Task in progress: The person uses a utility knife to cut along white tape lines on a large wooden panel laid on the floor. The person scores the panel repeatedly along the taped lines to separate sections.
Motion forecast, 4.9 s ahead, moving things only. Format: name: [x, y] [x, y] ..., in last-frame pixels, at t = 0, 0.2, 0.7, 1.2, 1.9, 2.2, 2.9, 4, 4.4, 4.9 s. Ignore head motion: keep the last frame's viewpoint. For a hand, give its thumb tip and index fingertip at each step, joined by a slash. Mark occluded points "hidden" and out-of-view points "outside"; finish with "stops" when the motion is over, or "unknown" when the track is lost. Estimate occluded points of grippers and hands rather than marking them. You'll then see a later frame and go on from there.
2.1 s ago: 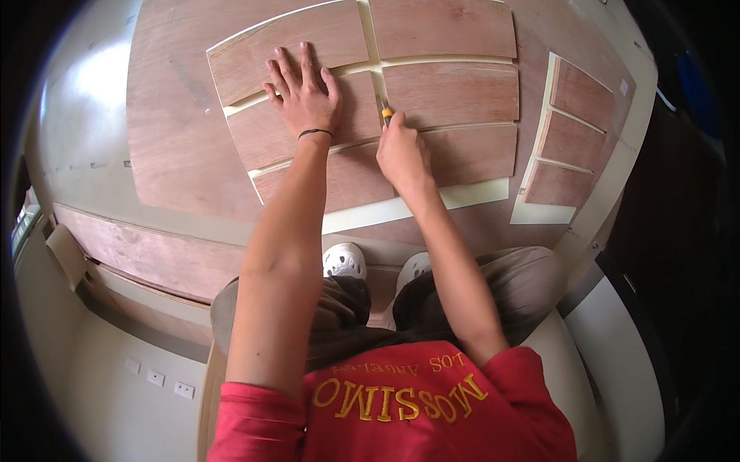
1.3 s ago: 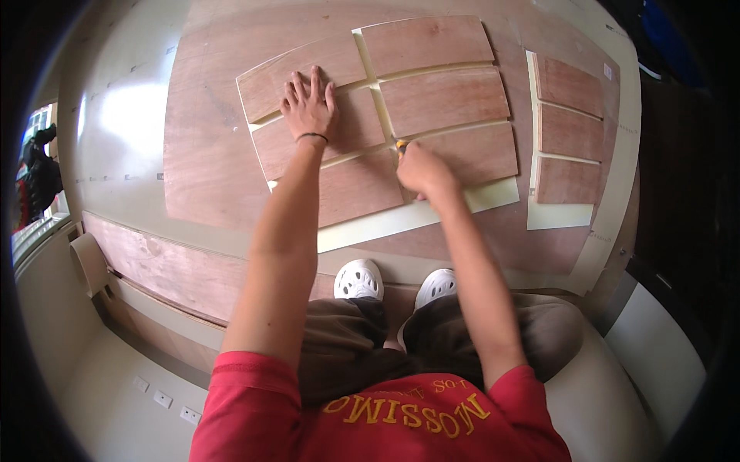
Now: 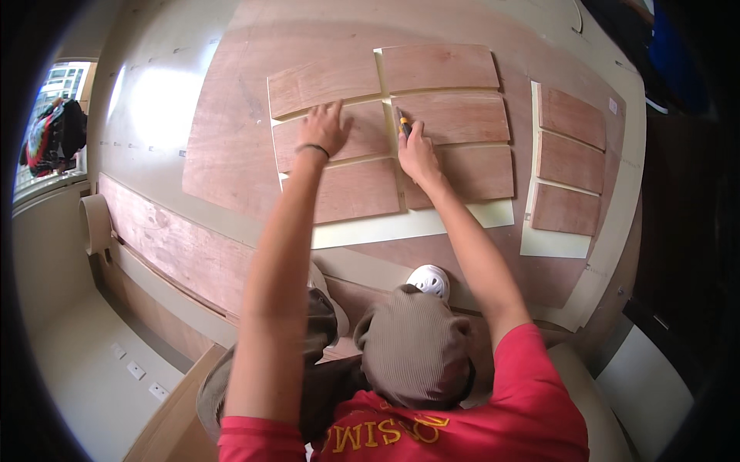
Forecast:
yellow and black utility knife: [406, 126] [397, 109] [402, 108] [407, 100] [373, 60] [373, 60] [379, 72] [387, 110] [391, 116] [394, 131]
left hand: [345, 121]/[334, 101] [361, 121]/[343, 100] [347, 79]/[321, 55] [352, 61]/[340, 60] [341, 65]/[333, 58] [343, 65]/[337, 60] [345, 66]/[337, 62] [344, 64]/[336, 60] [348, 62]/[338, 60] [350, 62]/[340, 60]
right hand: [396, 139]/[409, 135] [394, 115]/[406, 113] [394, 114]/[405, 113] [398, 101]/[409, 100] [375, 71]/[384, 66] [377, 71]/[383, 64] [378, 83]/[386, 80] [389, 125]/[394, 119] [393, 131]/[398, 126] [396, 146]/[402, 142]

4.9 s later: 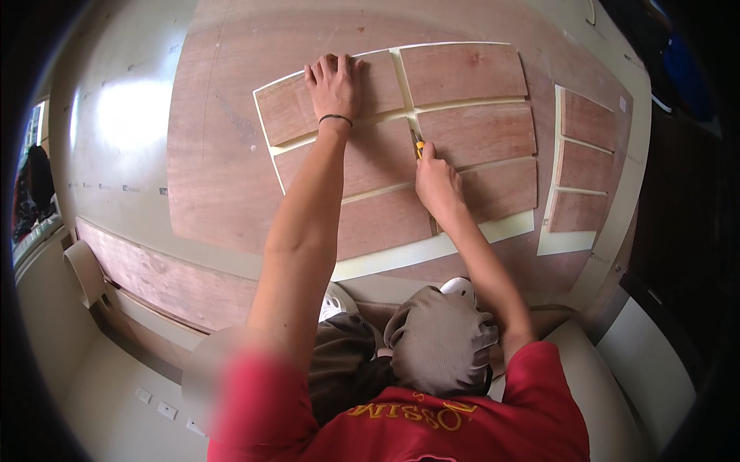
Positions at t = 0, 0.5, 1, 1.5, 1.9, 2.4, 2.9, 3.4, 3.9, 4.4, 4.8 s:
yellow and black utility knife: [419, 147] [425, 182] [424, 184] [439, 187] [460, 173] [468, 141] [421, 150] [429, 141] [422, 70] [445, 116] [427, 169]
large plywood panel with white lines: [390, 152] [390, 152] [390, 152] [390, 152] [390, 152] [390, 152] [390, 152] [390, 152] [387, 150] [406, 156] [403, 154]
left hand: [360, 63]/[346, 59] [357, 61]/[342, 55] [363, 134]/[354, 134] [380, 186]/[368, 168] [325, 169]/[325, 154] [364, 143]/[351, 119] [365, 136]/[359, 123] [359, 53]/[340, 44] [365, 43]/[349, 42] [380, 47]/[353, 48] [373, 38]/[346, 50]
right hand: [423, 165]/[428, 158] [424, 197]/[433, 192] [426, 199]/[431, 190] [435, 200]/[442, 193] [454, 180]/[461, 173] [469, 153]/[478, 148] [418, 156]/[427, 158] [424, 144]/[429, 148] [409, 76]/[425, 60] [439, 119]/[444, 118] [427, 180]/[435, 177]

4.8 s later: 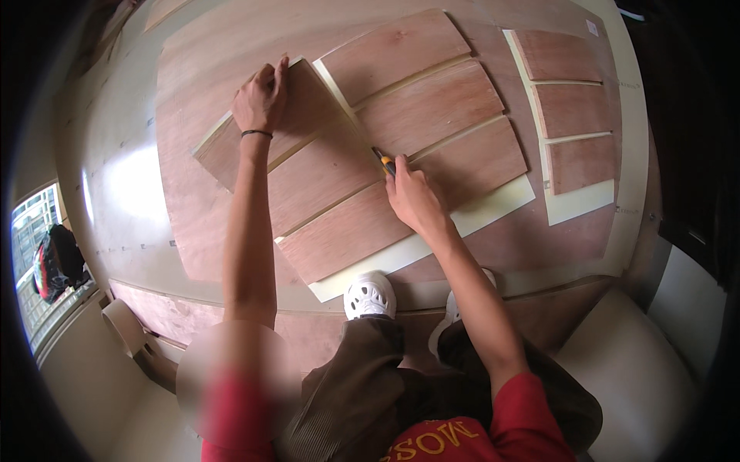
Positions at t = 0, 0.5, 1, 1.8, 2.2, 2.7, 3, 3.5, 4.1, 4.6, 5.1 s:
yellow and black utility knife: [387, 164] [389, 169] [388, 172] [391, 183] [397, 195] [413, 230] [416, 237] [402, 202] [381, 166] [384, 169] [409, 217]
left hand: [286, 60]/[273, 79] [285, 59]/[274, 76] [334, 124]/[315, 102] [359, 165]/[343, 139] [356, 160]/[338, 135] unknown
right hand: [390, 175]/[399, 170] [397, 185]/[400, 174] [394, 188]/[398, 172] [390, 199]/[399, 186] [395, 209]/[404, 199] [414, 243]/[422, 231] [419, 251]/[426, 240] [402, 214]/[412, 210] [381, 180]/[392, 172] [385, 183]/[396, 176] [408, 230]/[417, 222]

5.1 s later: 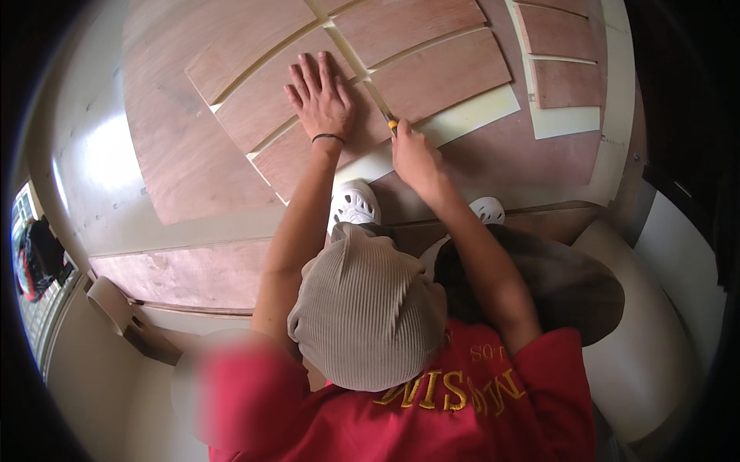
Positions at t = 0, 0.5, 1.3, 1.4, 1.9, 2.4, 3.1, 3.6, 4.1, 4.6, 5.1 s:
yellow and black utility knife: [393, 125] [404, 141] [369, 81] [369, 81] [368, 83] [371, 82] [368, 82] [396, 134] [404, 138] [376, 97] [375, 83]
right hand: [392, 137]/[401, 130] [406, 156]/[415, 150] [368, 90]/[380, 90] [368, 91]/[381, 90] [370, 95]/[380, 89] [370, 96]/[381, 86] [371, 94]/[381, 90] [398, 147]/[407, 141] [402, 152]/[412, 148] [378, 110]/[389, 105] [373, 96]/[384, 90]

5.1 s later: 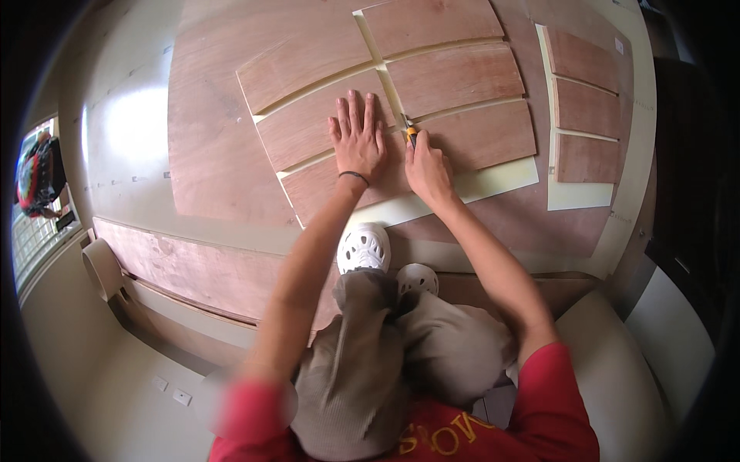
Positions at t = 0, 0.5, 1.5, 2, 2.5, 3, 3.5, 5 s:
yellow and black utility knife: [412, 133] [408, 128] [416, 161] [424, 196] [423, 196] [406, 142] [407, 143] [420, 192]
left hand: [379, 125]/[370, 93] [369, 136]/[367, 103] [379, 150]/[373, 118] [374, 146]/[370, 116] [368, 140]/[364, 111] [373, 145]/[367, 114] stops
right hand: [408, 145]/[419, 142] [405, 140]/[415, 136] [415, 177]/[425, 172] [422, 211]/[431, 207] [422, 210]/[431, 210] [405, 155]/[415, 156] [406, 158]/[416, 155] [422, 207]/[430, 205]

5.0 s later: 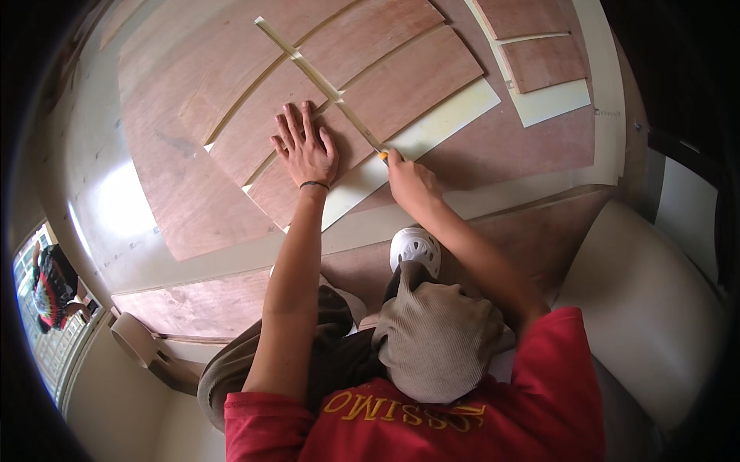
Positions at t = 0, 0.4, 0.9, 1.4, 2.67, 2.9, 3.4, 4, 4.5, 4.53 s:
yellow and black utility knife: [384, 156] [416, 188] [350, 110] [349, 111] [384, 149] [354, 114] [352, 115] [385, 150] [412, 185] [417, 186]
right hand: [392, 170]/[399, 165] [419, 198]/[427, 194] [353, 123]/[364, 119] [353, 124]/[363, 119] [389, 163]/[399, 159] [358, 127]/[370, 124] [356, 129]/[365, 125] [390, 164]/[397, 158] [422, 198]/[426, 192] [422, 198]/[426, 192]

